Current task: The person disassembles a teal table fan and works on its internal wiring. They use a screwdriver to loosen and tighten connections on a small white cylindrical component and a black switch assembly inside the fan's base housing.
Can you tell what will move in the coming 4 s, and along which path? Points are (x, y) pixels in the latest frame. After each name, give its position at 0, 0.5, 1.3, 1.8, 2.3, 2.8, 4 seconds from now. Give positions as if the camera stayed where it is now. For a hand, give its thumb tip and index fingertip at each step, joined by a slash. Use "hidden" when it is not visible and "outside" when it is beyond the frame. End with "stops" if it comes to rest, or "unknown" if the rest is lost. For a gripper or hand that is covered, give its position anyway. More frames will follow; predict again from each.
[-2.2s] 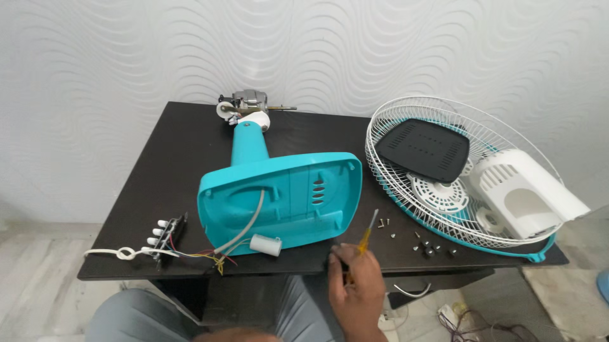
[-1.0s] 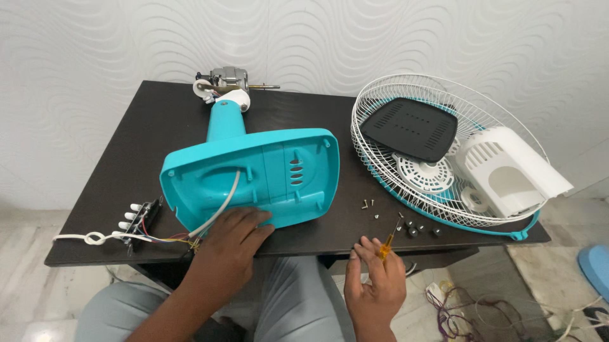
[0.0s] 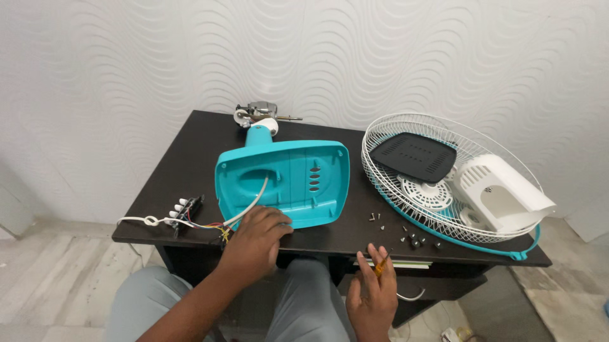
yellow screwdriver: (380, 268) (359, 243) (385, 196) (384, 191) (314, 167) (388, 200) (427, 167)
white cylindrical capacitor: hidden hidden (236, 192) (250, 171) (250, 171) (265, 170) (274, 144)
white knotted power cord: (150, 220) (150, 220) (150, 220) (150, 220) (154, 168) stops
left hand: (275, 241)/(287, 231) (253, 226)/(266, 215) (240, 212)/(246, 201) (198, 184)/(198, 177) (152, 177)/(154, 178) (268, 200)/(275, 184) (278, 163)/(277, 139)
right hand: (361, 276)/(361, 254) (341, 256)/(340, 233) (358, 210)/(364, 198) (352, 205)/(358, 197) (289, 186)/(293, 174) (353, 207)/(359, 208) (399, 185)/(405, 182)

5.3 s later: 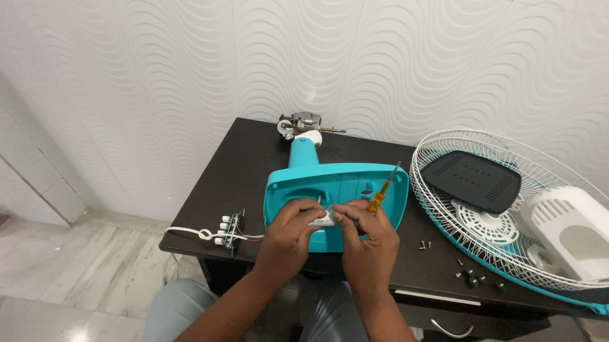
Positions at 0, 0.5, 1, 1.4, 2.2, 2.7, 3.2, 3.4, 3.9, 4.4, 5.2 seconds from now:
left hand: (318, 226)/(323, 211) (318, 225)/(323, 211) (315, 222)/(320, 211) (315, 223)/(322, 212) (321, 203)/(323, 158) (319, 219)/(334, 163) (320, 240)/(321, 204) (320, 230)/(312, 210) (324, 229)/(312, 212) (325, 226)/(315, 210) (330, 218)/(318, 207)
right hand: (335, 212)/(336, 208) (332, 215)/(337, 201) (331, 214)/(332, 202) (332, 212)/(335, 203) (329, 207)/(333, 205) (333, 207)/(336, 199) (339, 206)/(341, 202) (338, 206)/(341, 203) (338, 207)/(341, 201) (336, 214)/(345, 198) (334, 211)/(343, 210)

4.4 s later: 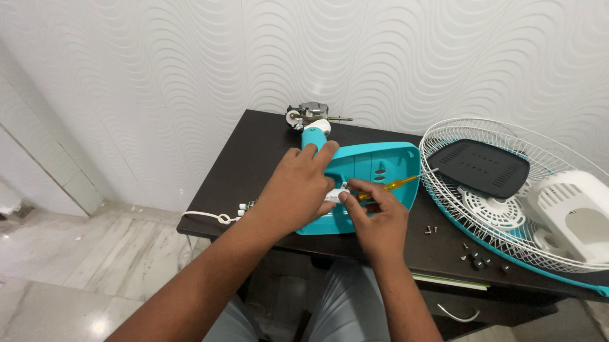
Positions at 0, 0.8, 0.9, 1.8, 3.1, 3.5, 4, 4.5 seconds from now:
yellow screwdriver: (393, 185) (387, 188) (407, 197) (397, 216) (423, 225) (417, 224) (409, 221) (417, 229)
white cylindrical capacitor: (335, 195) (334, 193) (342, 197) (336, 206) (342, 215) (349, 206) (364, 208) (361, 208)
teal fan base with motor: (347, 178) (349, 177) (354, 181) (360, 183) stops
left hand: (332, 207)/(323, 192) (336, 199)/(325, 188) (337, 206)/(325, 197) (331, 220)/(342, 201) (342, 226)/(344, 209) (360, 215)/(342, 191) (353, 216)/(373, 194) (346, 216)/(362, 200)
right hand: (343, 195)/(351, 181) (341, 193)/(349, 191) (353, 196)/(361, 193) (348, 213)/(351, 210) (374, 219)/(377, 217) (369, 218)/(373, 215) (365, 218)/(366, 216) (371, 219)/(373, 218)

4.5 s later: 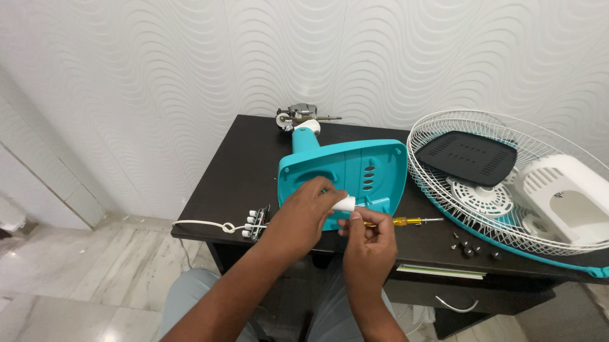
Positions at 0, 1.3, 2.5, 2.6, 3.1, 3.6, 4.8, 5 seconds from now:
yellow screwdriver: (401, 221) (394, 213) (359, 227) (349, 225) (296, 254) (280, 249) (408, 208) (408, 211)
white cylindrical capacitor: (344, 203) (335, 201) (309, 161) (310, 157) (311, 157) (311, 160) (307, 194) (313, 197)
black switch assembly with white buttons: (256, 223) (256, 223) (256, 223) (256, 223) (256, 223) (290, 225) (363, 198) (363, 200)
left hand: (330, 212)/(344, 196) (326, 214)/(328, 191) (313, 163)/(310, 150) (315, 157)/(312, 146) (313, 152)/(313, 146) (312, 155)/(313, 149) (313, 199)/(313, 185) (318, 204)/(318, 185)
right hand: (355, 214)/(357, 213) (354, 210)/(355, 210) (326, 231)/(322, 225) (315, 233)/(309, 227) (317, 213)/(276, 244) (298, 212)/(259, 232) (361, 218)/(371, 203) (359, 219)/(370, 203)

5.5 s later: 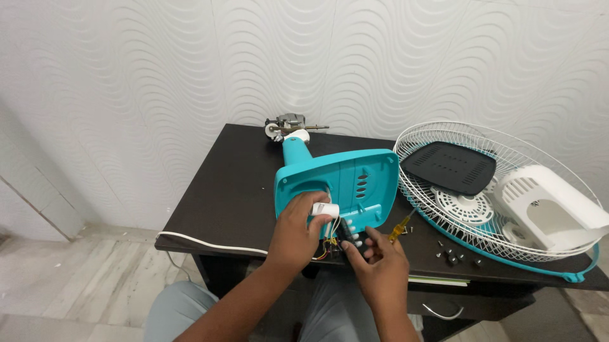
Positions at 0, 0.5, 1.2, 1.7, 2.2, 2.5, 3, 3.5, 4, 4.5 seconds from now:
yellow screwdriver: (397, 231) (408, 226) (432, 201) (416, 213) (397, 220) stops
white cylindrical capacitor: (325, 210) (339, 205) (337, 199) (315, 198) (315, 197) (316, 199) (317, 199) (307, 198) (301, 197) (298, 198)
black switch assembly with white buttons: (350, 237) (359, 237) (339, 245) stops
teal fan base with motor: (336, 187) (336, 187) (337, 188) (314, 190) stops
left hand: (329, 217)/(325, 197) (340, 210)/(335, 202) (340, 204)/(329, 196) (318, 204)/(307, 190) (318, 204)/(306, 190) (321, 206)/(306, 190) (315, 205)/(308, 186) (303, 198)/(300, 182) (298, 197)/(301, 183) (292, 200)/(303, 187)
right hand: (347, 247)/(368, 230) (370, 225)/(375, 211) (394, 190)/(394, 198) (374, 203)/(376, 208) (352, 207)/(360, 205) (352, 209)/(360, 208) (361, 209)/(364, 212) (360, 211)/(363, 213) stops

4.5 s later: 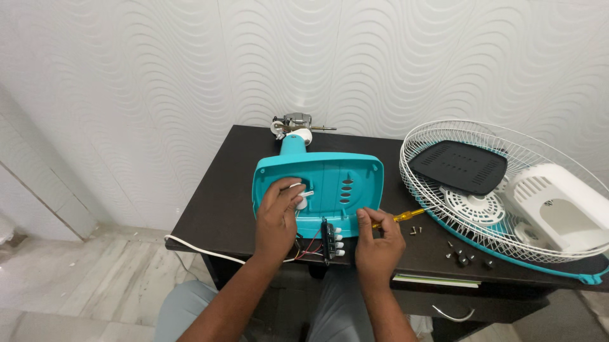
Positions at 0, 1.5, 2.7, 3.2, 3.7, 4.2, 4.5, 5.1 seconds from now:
yellow screwdriver: (403, 217) (350, 207) (347, 204) (350, 200) (362, 192) (362, 189) (353, 187) (349, 187)
left hand: (293, 199)/(304, 186) (301, 199)/(303, 188) (300, 203)/(305, 189) (302, 203)/(305, 193) (307, 207)/(308, 189) (305, 210)/(309, 191) (299, 206)/(304, 188) (304, 189)/(303, 148)
right hand: (360, 211)/(366, 212) (312, 202)/(315, 190) (308, 198)/(311, 190) (307, 201)/(310, 193) (313, 203)/(317, 195) (315, 204)/(318, 198) (311, 205)/(312, 196) (305, 199)/(307, 192)

